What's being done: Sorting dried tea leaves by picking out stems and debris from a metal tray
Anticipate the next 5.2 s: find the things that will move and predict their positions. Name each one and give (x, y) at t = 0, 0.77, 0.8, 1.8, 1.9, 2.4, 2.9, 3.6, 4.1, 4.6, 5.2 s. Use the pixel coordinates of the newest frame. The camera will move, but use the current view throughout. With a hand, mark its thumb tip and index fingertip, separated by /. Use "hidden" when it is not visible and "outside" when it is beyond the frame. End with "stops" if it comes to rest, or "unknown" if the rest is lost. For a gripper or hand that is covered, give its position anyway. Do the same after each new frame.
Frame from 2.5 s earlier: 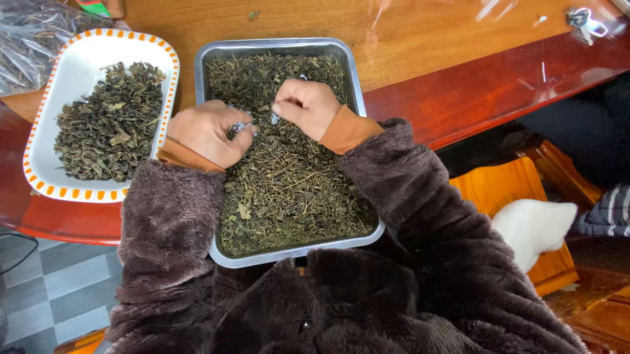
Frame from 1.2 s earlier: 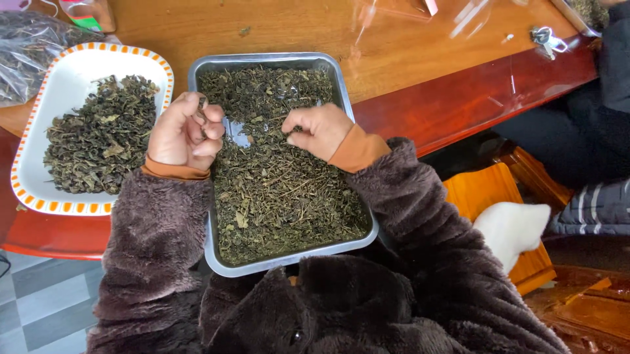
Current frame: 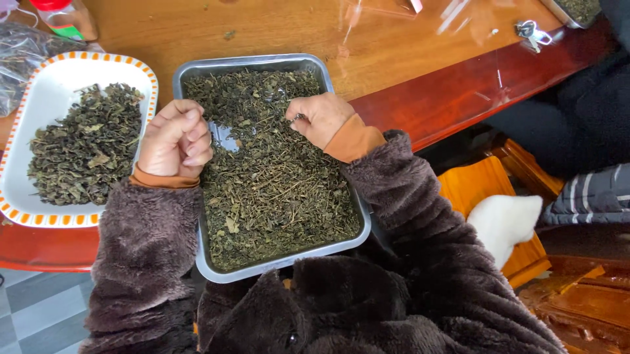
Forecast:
small handful of dried tea leaves: (298, 118) hidden hidden (301, 130) (301, 130) (301, 131) (297, 130) (297, 136) (296, 137) (295, 141) (304, 127)
left hand: (195, 114)/(199, 109) (202, 114)/(204, 108) (202, 114)/(204, 109) (203, 113)/(205, 108) (204, 113)/(205, 109) (205, 113)/(206, 109) (226, 123)/(226, 118) (248, 134)/(252, 125) (269, 123)/(273, 113) (279, 144)/(279, 134) (241, 111)/(245, 113)
right hand: (293, 122)/(289, 119) (263, 140)/(258, 133) (260, 144)/(258, 132) (283, 94)/(275, 126) (282, 95)/(275, 125) (288, 95)/(277, 116) (286, 98)/(278, 120) (283, 123)/(275, 120) (288, 93)/(271, 119) (291, 88)/(265, 109) (285, 94)/(275, 116)

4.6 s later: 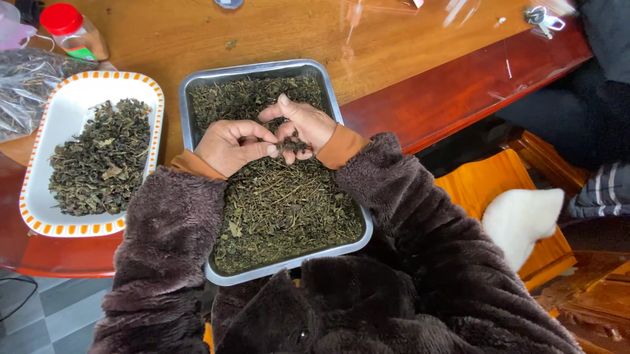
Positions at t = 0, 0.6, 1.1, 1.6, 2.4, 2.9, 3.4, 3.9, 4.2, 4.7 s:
small handful of dried tea leaves: (292, 146) (299, 131) hidden hidden hidden hidden hidden hidden (318, 132) (339, 142)
left hand: (276, 149)/(277, 139) (238, 119)/(242, 121) (224, 110)/(224, 107) (236, 118)/(235, 113) (240, 121)/(239, 116) (239, 122)/(238, 116) (238, 121)/(238, 115) (239, 121)/(237, 116) (238, 122)/(237, 115) (243, 129)/(242, 121)
right hand: (283, 94)/(262, 116) (278, 100)/(271, 122) (269, 131)/(263, 135) (268, 137)/(269, 146) (286, 116)/(281, 116) (278, 146)/(283, 136) (277, 149)/(284, 141) (288, 111)/(292, 120) (292, 108)/(294, 114) (313, 119)/(310, 120)

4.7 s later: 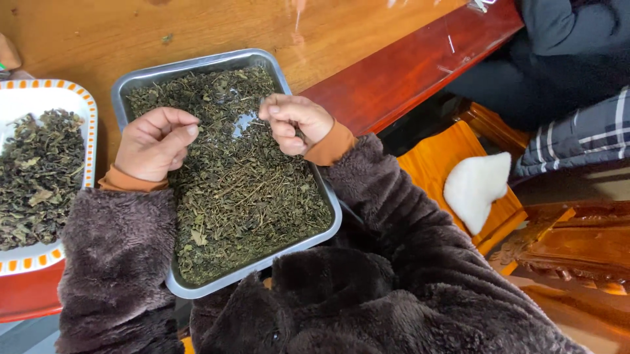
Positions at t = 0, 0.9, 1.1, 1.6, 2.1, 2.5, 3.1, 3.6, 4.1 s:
metal tray of tea leaves: (224, 169) (224, 169) (224, 169) (224, 169) (224, 169) (224, 169) (224, 169) (224, 169) (241, 170)
white dish with orange-striped rim: (20, 177) (20, 177) (20, 177) (20, 177) (15, 186) (11, 188) stops
small handful of dried tea leaves: (298, 132) hidden hidden (277, 138) hidden hidden hidden hidden hidden
left hand: (195, 129)/(193, 121) (197, 132)/(196, 124) (196, 132)/(195, 123) (200, 127)/(197, 118) (212, 131)/(210, 128) (204, 128)/(203, 124) (23, 117)/outside (85, 174)/outside (97, 262)/(53, 254)
right hand: (268, 110)/(265, 112) (259, 154)/(260, 153) (251, 144)/(253, 147) (245, 124)/(252, 131) (61, 102)/(64, 101) outside (222, 125)/(213, 110) (268, 134)/(266, 99) (293, 135)/(291, 100)

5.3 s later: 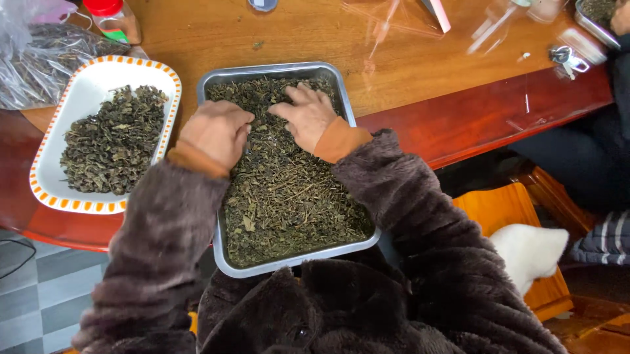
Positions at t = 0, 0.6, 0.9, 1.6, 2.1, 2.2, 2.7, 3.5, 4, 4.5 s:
left hand: (250, 128)/(255, 119) (253, 128)/(258, 127) (255, 129)/(260, 122) (273, 121)/(281, 117) (275, 137)/(279, 131) (274, 138)/(276, 134) (270, 115)/(270, 118) (251, 98)/(253, 90) (241, 96)/(244, 84) (232, 100)/(231, 81)
right hand: (288, 123)/(273, 114) (291, 111)/(285, 113) (279, 140)/(276, 133) (289, 109)/(291, 113) (299, 104)/(300, 98) (296, 106)/(295, 101) (290, 133)/(289, 137) (276, 138)/(273, 134) (297, 99)/(300, 99) (282, 165)/(284, 163)

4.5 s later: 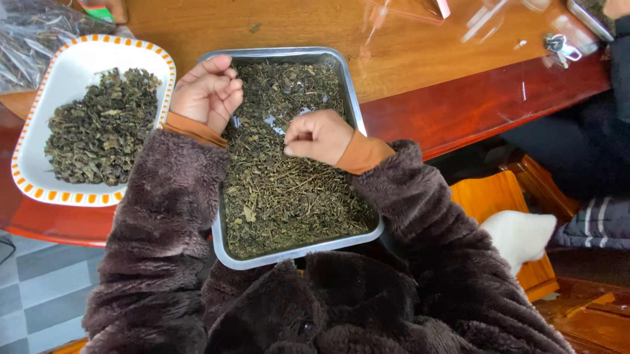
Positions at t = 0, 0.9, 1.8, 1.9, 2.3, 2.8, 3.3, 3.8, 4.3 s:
right hand: (285, 151)/(287, 149) (292, 138)/(294, 140) (276, 141)/(271, 140) (266, 140)/(261, 142) (253, 156)/(260, 150) (274, 152)/(269, 152) (271, 163)/(275, 160) (282, 164)/(265, 157) (310, 120)/(310, 114)

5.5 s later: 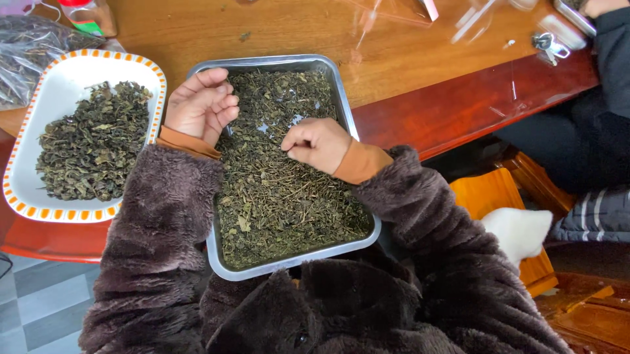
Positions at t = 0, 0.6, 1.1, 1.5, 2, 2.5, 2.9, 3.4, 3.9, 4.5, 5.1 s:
left hand: (224, 90)/(224, 75) (245, 93)/(246, 89) (217, 107)/(221, 105) (223, 106)/(223, 102) (235, 107)/(238, 96) (234, 108)/(236, 100) (237, 107)/(237, 102) stops
right hand: (289, 147)/(283, 148) (298, 112)/(293, 110) (265, 121)/(260, 117) (287, 90)/(275, 79) (331, 72)/(322, 71) (309, 88)/(299, 94) (275, 42)/(271, 47) (245, 37)/(240, 23) (266, 30)/(267, 35) (240, 19)/(250, 22) (257, 39)/(266, 36)

